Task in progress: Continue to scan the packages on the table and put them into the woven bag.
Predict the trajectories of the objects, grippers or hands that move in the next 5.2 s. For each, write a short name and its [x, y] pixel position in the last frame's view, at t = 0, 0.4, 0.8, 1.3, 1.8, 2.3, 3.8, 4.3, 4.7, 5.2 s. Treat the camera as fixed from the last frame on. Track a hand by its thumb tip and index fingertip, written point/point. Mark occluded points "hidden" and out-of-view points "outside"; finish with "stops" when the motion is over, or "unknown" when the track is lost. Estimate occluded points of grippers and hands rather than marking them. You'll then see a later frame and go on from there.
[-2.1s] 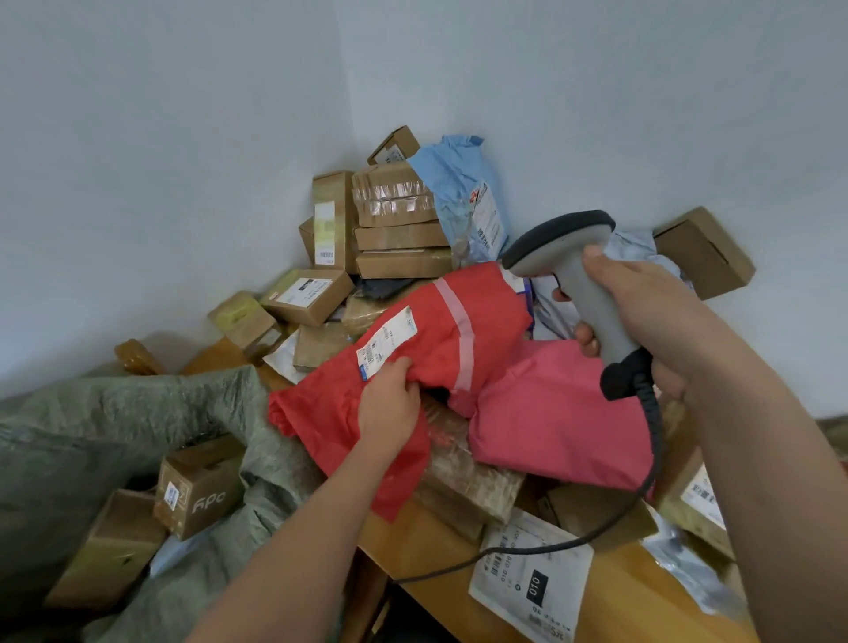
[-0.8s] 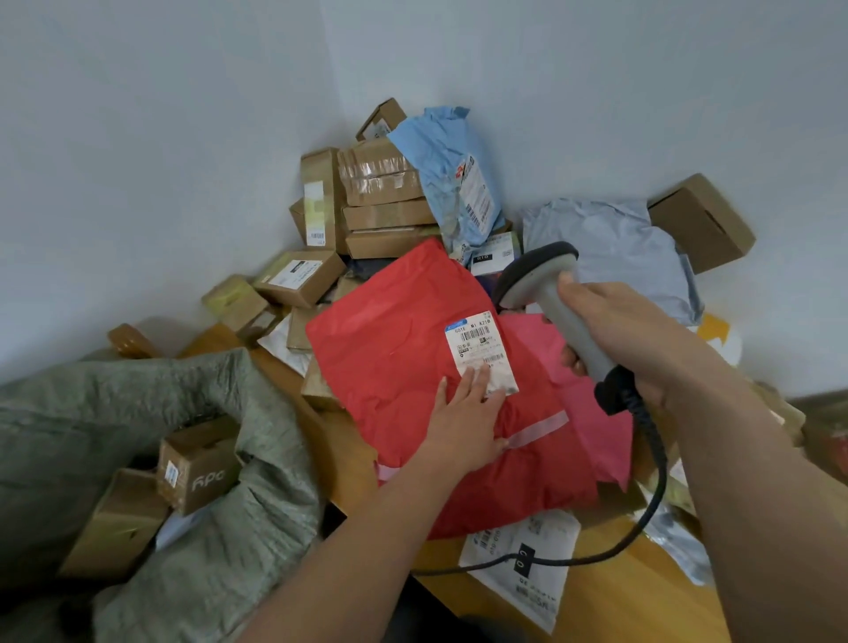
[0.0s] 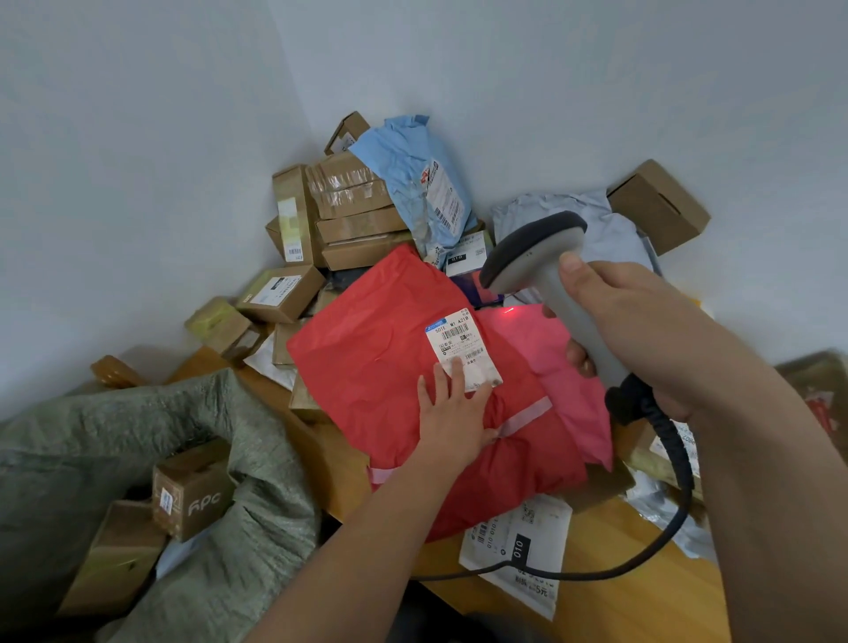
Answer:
grey corded barcode scanner: [556, 285] [546, 291] [532, 298] [531, 290] [589, 223] [558, 273] [670, 224] [551, 241] [312, 319] [96, 360]
red plastic mailer: [431, 387] [431, 387] [432, 392] [427, 372] [393, 313] [395, 328] [346, 291] [396, 323] [257, 404] [107, 486]
left hand: [497, 426]/[487, 377] [485, 391]/[442, 359] [404, 389]/[351, 444] [381, 371]/[375, 360] [342, 319]/[336, 310] [331, 342]/[323, 327] [296, 326]/[289, 308] [300, 323]/[284, 297] [138, 336]/[61, 264] outside
right hand: [554, 252]/[546, 313] [548, 252]/[537, 317] [533, 254]/[527, 318] [533, 249]/[525, 309] [605, 165]/[555, 239] [575, 216]/[544, 273] [732, 140]/[620, 249] [462, 311]/[522, 222] [266, 397]/[301, 303] [62, 393]/[87, 336]

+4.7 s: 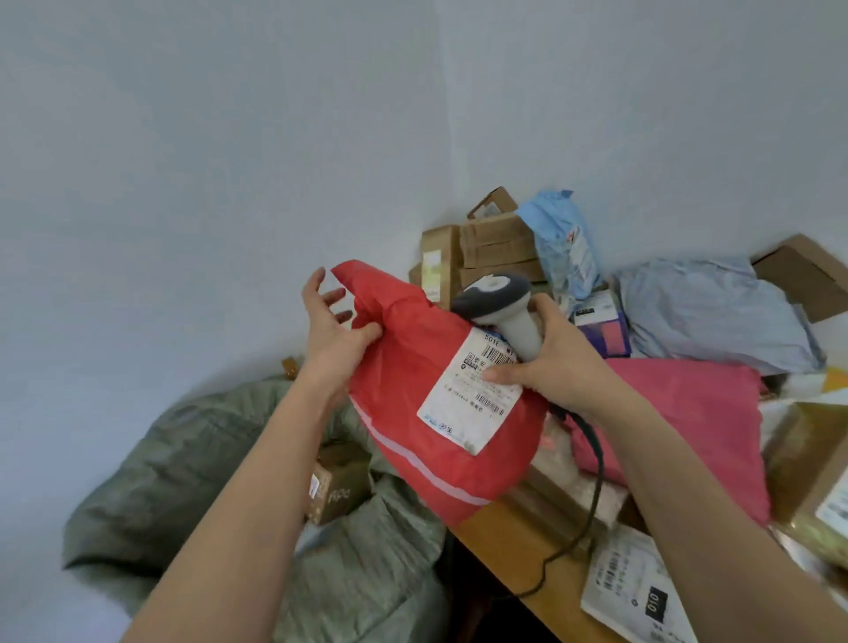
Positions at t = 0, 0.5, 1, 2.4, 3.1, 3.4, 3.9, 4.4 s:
grey corded barcode scanner: [517, 325] [357, 339] [392, 354] [819, 546] [697, 487] [704, 467] [685, 445] [503, 421]
red plastic mailer: [440, 395] [277, 453] [247, 528] [260, 550] stops
small white envelope: [636, 590] [636, 590] [636, 590] [625, 588] [508, 481] [490, 470] [475, 477] [278, 497]
left hand: [376, 328]/[341, 274] [221, 432]/[206, 435] [279, 517]/[277, 498] [637, 613]/[631, 613] [509, 516]/[512, 501] [488, 505]/[493, 492] [470, 505]/[474, 494] [282, 513]/[275, 520]
right hand: [478, 379]/[505, 314] [334, 358]/[351, 322] [371, 372]/[387, 343] [790, 520]/[781, 542] [700, 466]/[681, 496] [703, 444]/[682, 479] [685, 417]/[658, 455] [496, 396]/[492, 420]

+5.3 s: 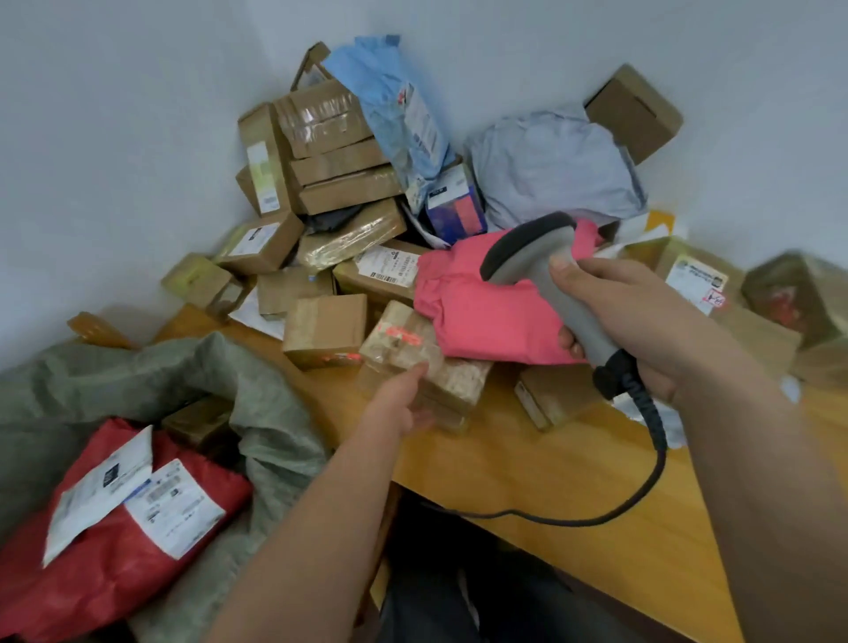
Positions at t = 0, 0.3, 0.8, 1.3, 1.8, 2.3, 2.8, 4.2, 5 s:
grey corded barcode scanner: [554, 281] [612, 275] [582, 246] [516, 275] [543, 235] [565, 223] [553, 216] [252, 311] [340, 220]
long tape-wrapped cardboard box: [424, 355] [420, 352] [363, 324] [393, 299] [431, 325] [433, 323] [403, 304] [102, 450] [70, 493]
small cardboard box with yellow label: [325, 330] [325, 330] [325, 330] [325, 330] [325, 330] [325, 330] [325, 330] [325, 330] [306, 325]
left hand: [433, 364]/[426, 379] [463, 362]/[467, 373] [405, 347]/[350, 338] [373, 334]/[351, 297] [420, 358]/[379, 257] [442, 366]/[402, 326] [444, 328]/[413, 361] [90, 458]/[121, 480] [285, 344]/[275, 326]
right hand: [547, 249]/[538, 283] [608, 245]/[595, 280] [561, 216]/[552, 243] [483, 233]/[484, 287] [497, 291]/[525, 229] [524, 220]/[534, 227] [560, 183]/[532, 231] [204, 289]/[237, 325] [307, 196]/[323, 221]

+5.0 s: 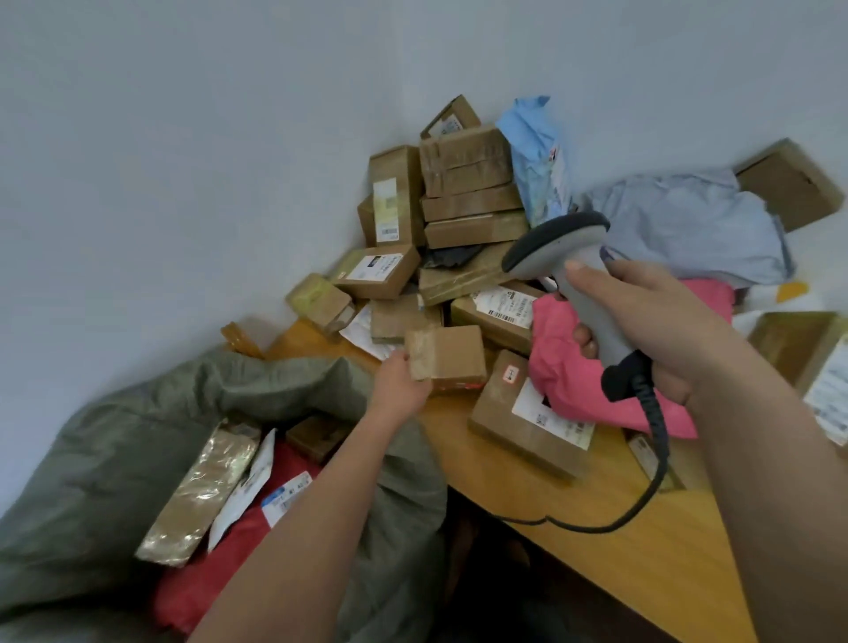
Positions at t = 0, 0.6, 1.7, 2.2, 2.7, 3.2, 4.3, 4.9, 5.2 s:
grey corded barcode scanner: [580, 281] [575, 251] [613, 322] [688, 296] outside outside [497, 355] [729, 303] [783, 296]
small cardboard box with yellow label: [447, 358] [449, 361] [501, 328] [479, 324] [511, 314] [515, 325] [263, 474] [267, 487] [267, 487]
left hand: [429, 375]/[415, 356] [443, 376]/[447, 319] [473, 329]/[495, 337] [493, 360]/[476, 341] [538, 343]/[522, 334] [545, 349]/[530, 345] [296, 447]/[316, 459] [517, 410]/[492, 408] [540, 420]/[476, 387]
right hand: [559, 258]/[552, 278] [558, 241]/[556, 257] [562, 340]/[597, 309] [695, 268]/[663, 299] outside outside [472, 324]/[467, 353] [719, 271]/[687, 301] [770, 270]/[745, 294]

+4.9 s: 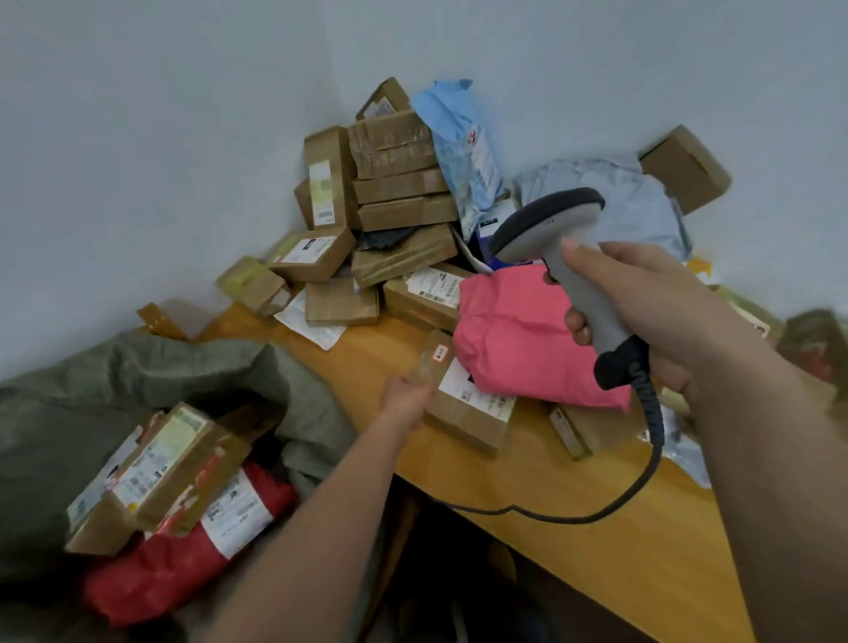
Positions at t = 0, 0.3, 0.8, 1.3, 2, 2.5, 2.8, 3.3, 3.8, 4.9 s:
grey corded barcode scanner: [572, 265] [637, 263] [590, 269] [586, 271] [575, 302] [677, 267] [707, 252] outside outside outside
flat cardboard box with white label: [464, 392] [464, 390] [446, 417] [424, 399] [416, 287] [509, 298] [470, 308] [468, 310] [459, 319] [452, 328]
left hand: [432, 384]/[412, 384] [463, 395]/[404, 366] [437, 438]/[383, 438] [395, 387]/[391, 404] [455, 362]/[431, 328] [473, 373]/[464, 357] [476, 371]/[442, 360] [476, 365]/[460, 363] [474, 370]/[458, 372] [479, 381]/[454, 382]
right hand: [557, 234]/[544, 265] [624, 238]/[610, 263] [576, 251]/[566, 277] [554, 263]/[558, 273] [489, 295]/[566, 287] [626, 273]/[660, 257] [712, 228]/[679, 265] outside/[790, 238] outside/[825, 241] outside

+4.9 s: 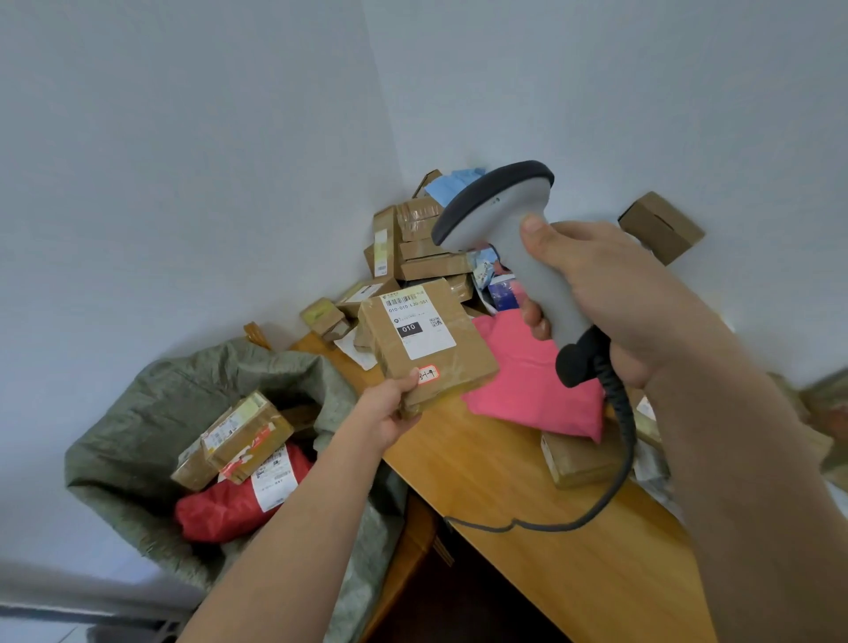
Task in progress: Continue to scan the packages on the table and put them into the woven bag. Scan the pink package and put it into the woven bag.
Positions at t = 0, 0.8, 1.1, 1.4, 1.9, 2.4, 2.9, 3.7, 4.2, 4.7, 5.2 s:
grey corded barcode scanner: [523, 249] [518, 253] [453, 273] [342, 297] [226, 340] [269, 328] [343, 405] [289, 309] [300, 306] [334, 315] [370, 380]
flat cardboard box with white label: [427, 342] [426, 349] [396, 353] [305, 361] [155, 424] [138, 420] [141, 442] [141, 442] [141, 442] [141, 442] hidden
green woven bag: [232, 471] [232, 471] [232, 471] [232, 471] [232, 471] [232, 471] [224, 478] [220, 483] [212, 486] [233, 472] [232, 493]
left hand: [426, 374]/[416, 378] [425, 381]/[417, 386] [403, 382]/[399, 385] [306, 373]/[316, 379] [195, 424]/[183, 452] [199, 433]/[168, 450] [200, 513]/[165, 551] [51, 512]/[68, 507] [23, 490]/[33, 486] [80, 486]/[87, 485] [201, 454]/[192, 445]
right hand: [518, 211]/[511, 265] [512, 209]/[508, 261] [445, 237]/[441, 278] [321, 284]/[327, 302] [203, 334]/[219, 342] [249, 325]/[263, 329] [321, 412]/[334, 404] [254, 333]/[280, 314] [266, 329]/[297, 305] [304, 333]/[332, 318] [355, 398]/[362, 388]

